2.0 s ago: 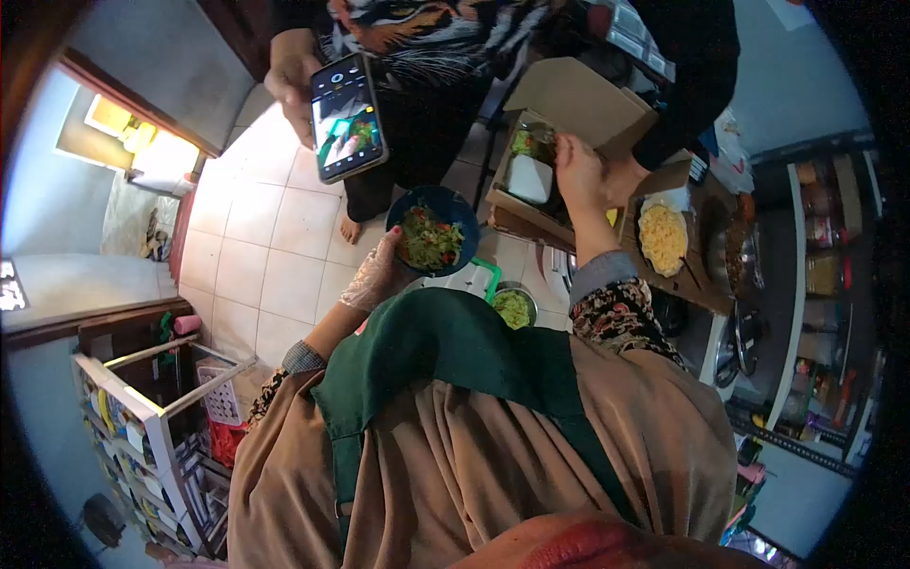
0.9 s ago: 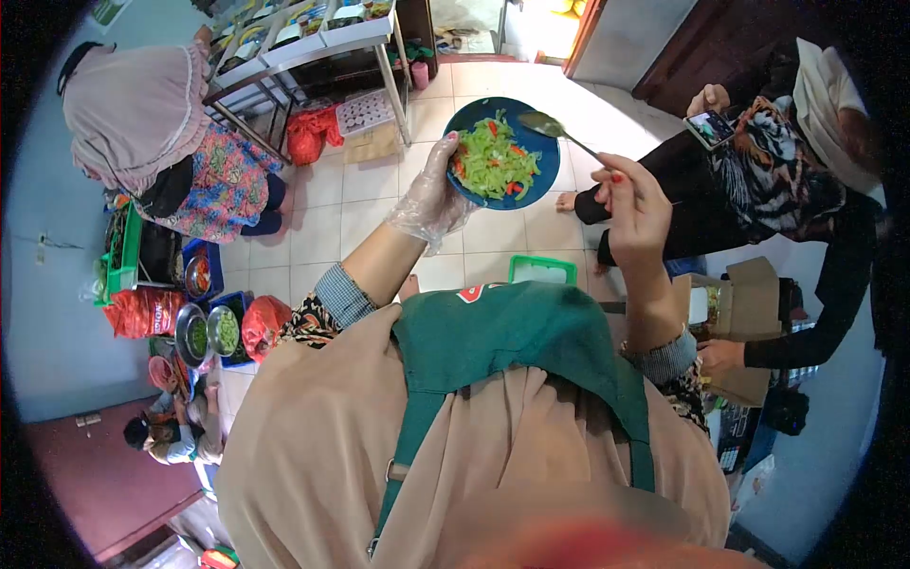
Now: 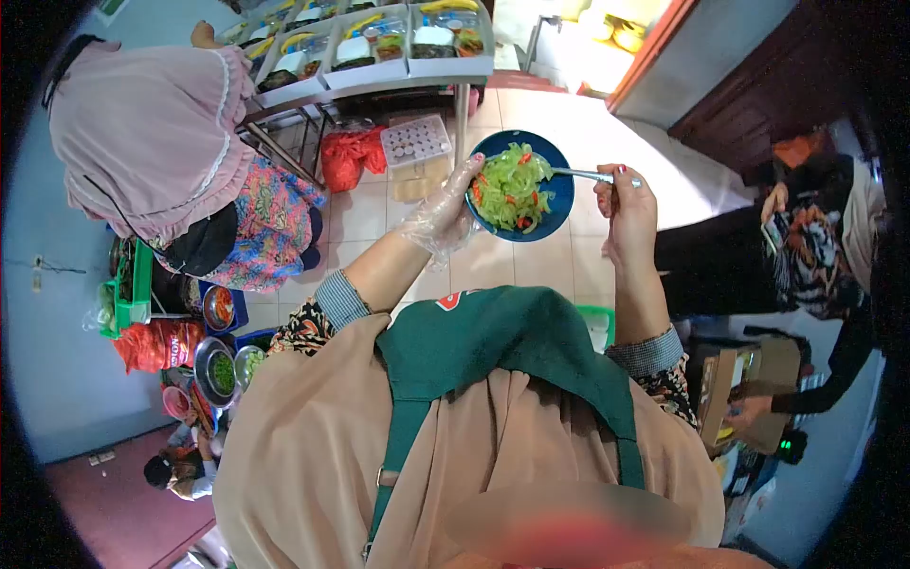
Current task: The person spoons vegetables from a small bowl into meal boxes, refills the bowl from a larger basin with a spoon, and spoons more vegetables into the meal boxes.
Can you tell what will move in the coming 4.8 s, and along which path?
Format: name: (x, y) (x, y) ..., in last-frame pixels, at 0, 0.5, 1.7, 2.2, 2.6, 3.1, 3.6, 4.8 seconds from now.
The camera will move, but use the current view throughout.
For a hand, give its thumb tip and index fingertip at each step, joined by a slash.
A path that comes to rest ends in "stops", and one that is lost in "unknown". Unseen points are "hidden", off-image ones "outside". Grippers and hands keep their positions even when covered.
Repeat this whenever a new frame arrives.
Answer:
small blue bowl of vegetables: (519, 185) (457, 94) (345, 39) (323, 46) (312, 47) (303, 50) (289, 73) (282, 87)
metal spoon: (572, 172) (496, 54) (373, 28) (352, 27) (337, 17) (320, 10) (327, 15) (310, 42)
left hand: (480, 156)/(503, 167) (417, 77)/(441, 88) (317, 30)/(339, 41) (296, 39)/(315, 50) (287, 44)/(304, 53) (276, 53)/(293, 59) (262, 74)/(279, 83) (254, 88)/(274, 99)
right hand: (622, 167)/(600, 170) (542, 58)/(530, 59) (386, 5)/(381, 17) (370, 2)/(365, 12) outside/(349, 2) outside outside/(337, 3) (311, 37)/(316, 39)

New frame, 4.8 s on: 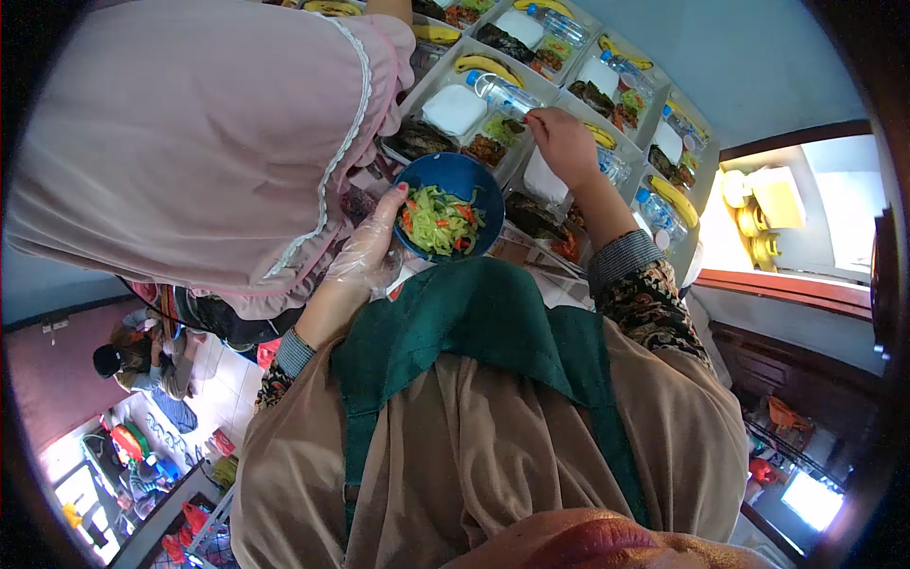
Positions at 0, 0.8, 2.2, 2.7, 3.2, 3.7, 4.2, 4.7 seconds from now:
small blue bowl of vegetables: (448, 206) (456, 160) (519, 194) (508, 158) (490, 136) (477, 165) (480, 164) (479, 158)
metal spoon: (523, 119) (562, 89) (567, 164) (566, 144) (555, 137) (522, 180) (529, 185) (542, 173)
left hand: (404, 183)/(423, 199) (412, 137)/(431, 148) (489, 156)/(495, 171) (486, 115)/(497, 132) (471, 93)/(483, 115) (452, 121)/(467, 141) (456, 119)/(476, 139) (455, 111)/(474, 133)
right hand: (530, 119)/(533, 118) (614, 79)/(600, 81) (610, 135)/(592, 149) (614, 131)/(597, 139) (596, 143)/(589, 143) (545, 176)/(550, 175) (579, 178)/(561, 183) (597, 166)/(578, 173)

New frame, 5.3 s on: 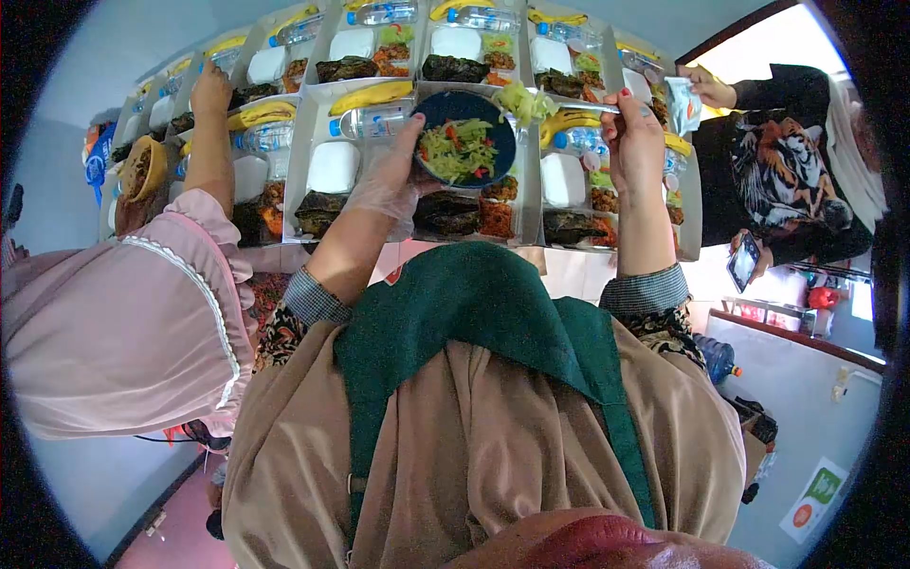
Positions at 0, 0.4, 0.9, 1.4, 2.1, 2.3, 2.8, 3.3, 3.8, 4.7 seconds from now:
small blue bowl of vegetables: (464, 139) (425, 134) (430, 124) (431, 122) (429, 143) (421, 160) stops
metal spoon: (572, 104) (563, 120) (543, 127) (522, 115) (520, 154) (517, 167) (505, 175) (517, 166) (517, 163) (519, 156)
left hand: (419, 117)/(435, 125) (379, 114)/(400, 122) (385, 106)/(405, 114) (387, 100)/(408, 114) (384, 123)/(405, 132) (376, 142)/(399, 148) (373, 138)/(397, 143) (369, 139)/(396, 142) (370, 145)/(393, 148) (369, 146)/(391, 149)
right hand: (624, 93)/(610, 98) (605, 105)/(592, 113) (563, 112)/(560, 118) (532, 118)/(537, 116) (532, 165)/(535, 159) (530, 177)/(533, 172) (516, 183)/(519, 173) (527, 172)/(531, 165) (533, 178)/(536, 173) (536, 173)/(541, 168)

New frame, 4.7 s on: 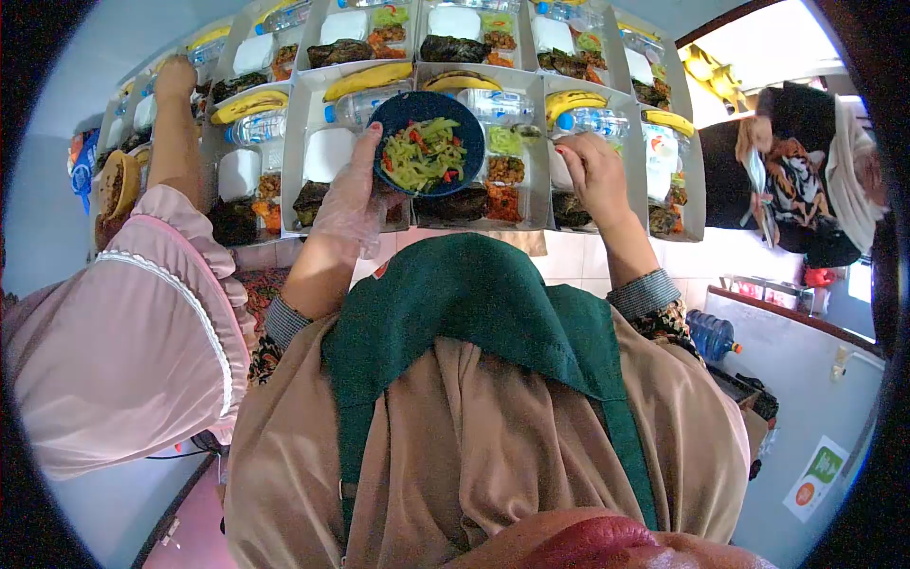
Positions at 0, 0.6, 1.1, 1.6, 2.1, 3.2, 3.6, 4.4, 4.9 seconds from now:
small blue bowl of vegetables: (427, 144) (438, 109) (457, 97) (506, 111) (483, 108) (439, 129) (452, 135) (482, 138) (554, 183)
metal spoon: (540, 135) (555, 122) (583, 86) (543, 103) (579, 92) (536, 125) (577, 108) (522, 146) (594, 177)
left hand: (376, 126)/(399, 130) (392, 86)/(411, 98) (416, 71)/(432, 87) (468, 83)/(483, 101) (442, 81)/(455, 101) (395, 109)/(412, 114) (409, 116)/(429, 125) (437, 119)/(463, 126) (516, 154)/(532, 163)
right hand: (559, 152)/(563, 147) (566, 129)/(566, 120) (630, 85)/(616, 88) (578, 89)/(568, 95) (631, 81)/(615, 88) (553, 138)/(555, 134) (622, 111)/(610, 112) (572, 166)/(561, 162) (635, 148)/(618, 157)

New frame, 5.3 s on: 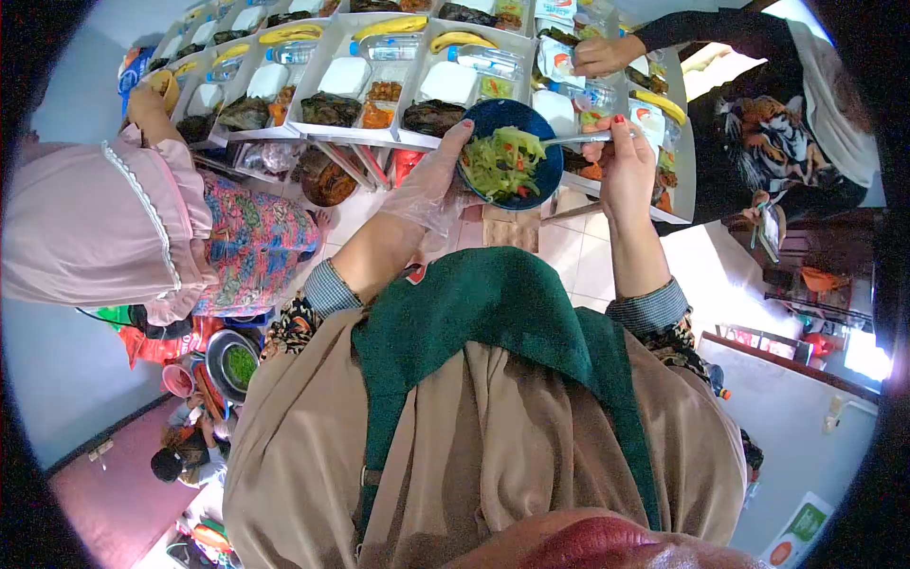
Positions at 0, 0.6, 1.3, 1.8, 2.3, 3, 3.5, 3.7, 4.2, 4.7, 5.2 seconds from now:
small blue bowl of vegetables: (509, 154) (495, 97) (429, 42) (416, 36) (422, 31) (441, 34) (431, 42) (424, 40) (415, 44) (398, 51) (385, 58)
metal spoon: (563, 141) (549, 81) (479, 27) (428, 32) (451, 35) (492, 29) (484, 29) (477, 23) (444, 44) (425, 45) (423, 73)
left hand: (475, 119)/(501, 134) (455, 66)/(485, 78) (393, 17)/(414, 38) (388, 12)/(406, 38) (393, 7)/(411, 36) (404, 13)/(429, 34) (391, 26)/(416, 36) (383, 24)/(408, 33) (376, 25)/(402, 35) (355, 35)/(381, 47) (345, 56)/(371, 60)
right hand: (623, 119)/(603, 125) (605, 67)/(588, 71) (536, 5)/(518, 12) (461, 16)/(451, 25) (498, 22)/(481, 28) (545, 17)/(530, 21) (531, 13)/(518, 19) (524, 14)/(510, 17) (487, 38)/(478, 41) (486, 12)/(477, 25) (472, 56)/(460, 62)

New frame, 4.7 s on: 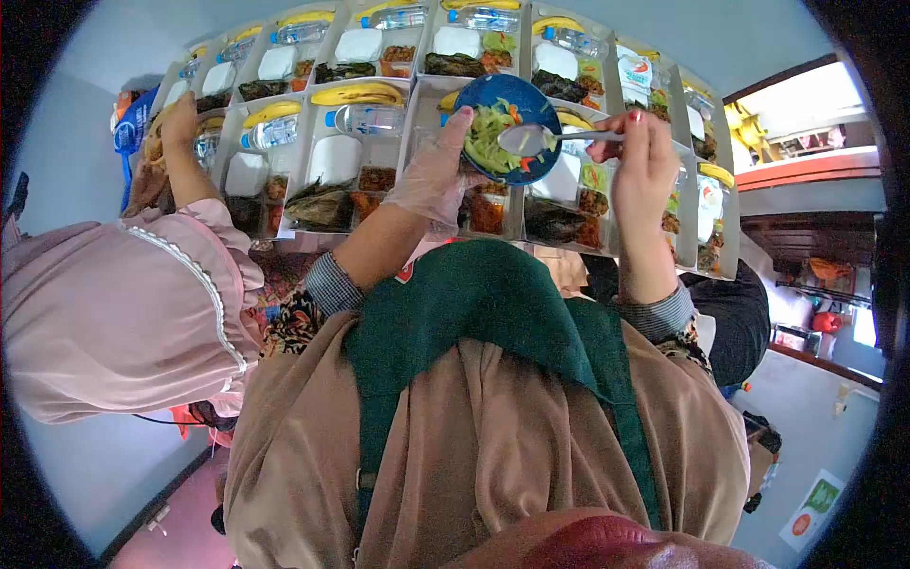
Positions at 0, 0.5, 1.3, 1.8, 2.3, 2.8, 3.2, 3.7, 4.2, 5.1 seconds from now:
small blue bowl of vegetables: (506, 129) (498, 139) (486, 156) (487, 157) (486, 161) (469, 150) (451, 148) (415, 140) (405, 147) (402, 159)
metal spoon: (563, 138) (540, 160) (513, 197) (503, 165) (534, 186) (535, 146) (540, 131) (551, 127) (536, 155) (502, 170)
left hand: (465, 107)/(480, 120) (462, 134)/(473, 135) (436, 144)/(469, 151) (432, 130)/(469, 140) (444, 132)/(467, 153) (433, 126)/(455, 138) (412, 131)/(429, 139) (375, 126)/(394, 135) (362, 134)/(384, 140) (357, 152)/(382, 153)
right hand: (633, 113)/(614, 121) (596, 148)/(577, 150) (528, 212)/(532, 204) (562, 180)/(549, 182) (594, 173)/(568, 181) (597, 129)/(578, 137) (601, 116)/(583, 123) (617, 118)/(600, 122) (588, 136)/(572, 144) (517, 163)/(519, 159)

